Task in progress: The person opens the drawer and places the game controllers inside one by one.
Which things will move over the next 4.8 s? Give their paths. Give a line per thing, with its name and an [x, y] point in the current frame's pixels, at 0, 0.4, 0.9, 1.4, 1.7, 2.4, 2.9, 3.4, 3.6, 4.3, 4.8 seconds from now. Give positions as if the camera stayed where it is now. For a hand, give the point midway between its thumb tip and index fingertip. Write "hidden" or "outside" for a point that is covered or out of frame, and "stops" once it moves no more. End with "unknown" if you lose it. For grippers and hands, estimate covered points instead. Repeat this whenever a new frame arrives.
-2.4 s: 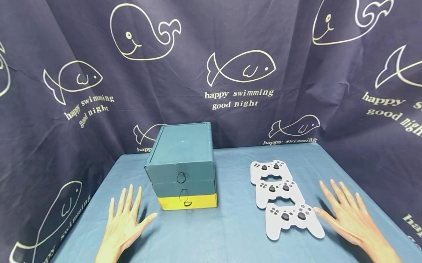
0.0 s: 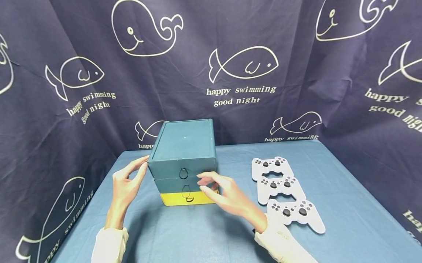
teal plastic drawer: [182, 168] [182, 168] [182, 168] [182, 167] [182, 168] [181, 172] [181, 176] [180, 179] [180, 181] [178, 187] [178, 191]
right hand: [204, 184] [191, 180] [184, 177] [182, 178] [182, 179] [180, 185] [180, 190] [179, 196] [179, 198] [177, 207] [176, 215]

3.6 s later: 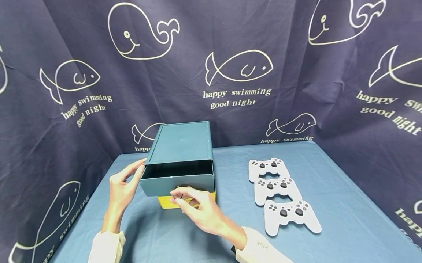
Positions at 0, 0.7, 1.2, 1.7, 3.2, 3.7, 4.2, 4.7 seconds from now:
teal plastic drawer: [177, 183] [176, 189] [175, 193] [175, 197] [174, 203] stops
right hand: [177, 200] [175, 209] [174, 216] [174, 224] [172, 237] [172, 238] [182, 241] [215, 241]

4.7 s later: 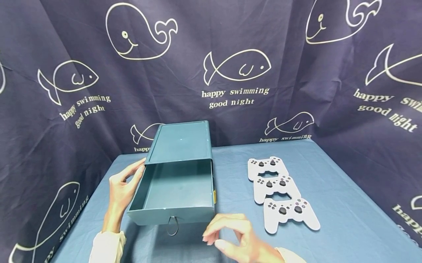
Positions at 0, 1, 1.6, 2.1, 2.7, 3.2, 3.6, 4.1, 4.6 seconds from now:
right hand: [215, 239] [290, 166] [294, 161] [291, 161] [285, 162] [283, 164] stops

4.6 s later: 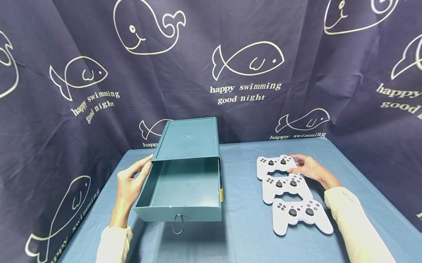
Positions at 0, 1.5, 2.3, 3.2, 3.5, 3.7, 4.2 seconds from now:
white game controller: [277, 164] [280, 159] [283, 156] [275, 158] [271, 157] [268, 157] [261, 156]
right hand: [293, 164] [299, 161] [302, 158] [297, 160] [293, 159] [291, 159] [287, 158]

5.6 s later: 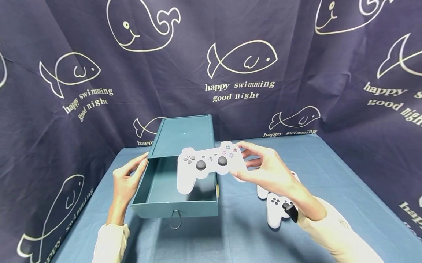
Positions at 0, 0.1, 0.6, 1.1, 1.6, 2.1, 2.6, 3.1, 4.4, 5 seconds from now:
white game controller: [211, 161] [208, 161] [194, 163] [186, 167] [182, 173] [181, 176] [180, 176] [176, 178] [176, 182] [176, 182]
right hand: [236, 161] [234, 162] [221, 162] [211, 165] [206, 169] [203, 170] [201, 169] [201, 169] [211, 196] [188, 232]

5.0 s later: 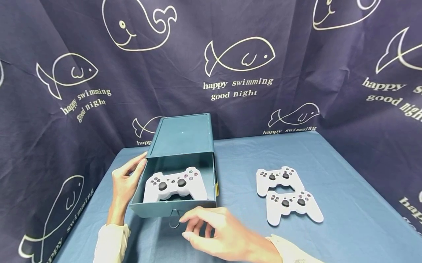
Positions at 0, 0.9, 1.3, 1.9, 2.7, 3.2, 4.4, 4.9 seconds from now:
teal plastic drawer: [175, 203] [175, 203] [176, 203] [176, 203] [175, 200] [176, 194] [179, 177] [180, 172]
right hand: [186, 230] [173, 227] [173, 227] [172, 227] [173, 223] [174, 214] [176, 192] [177, 186]

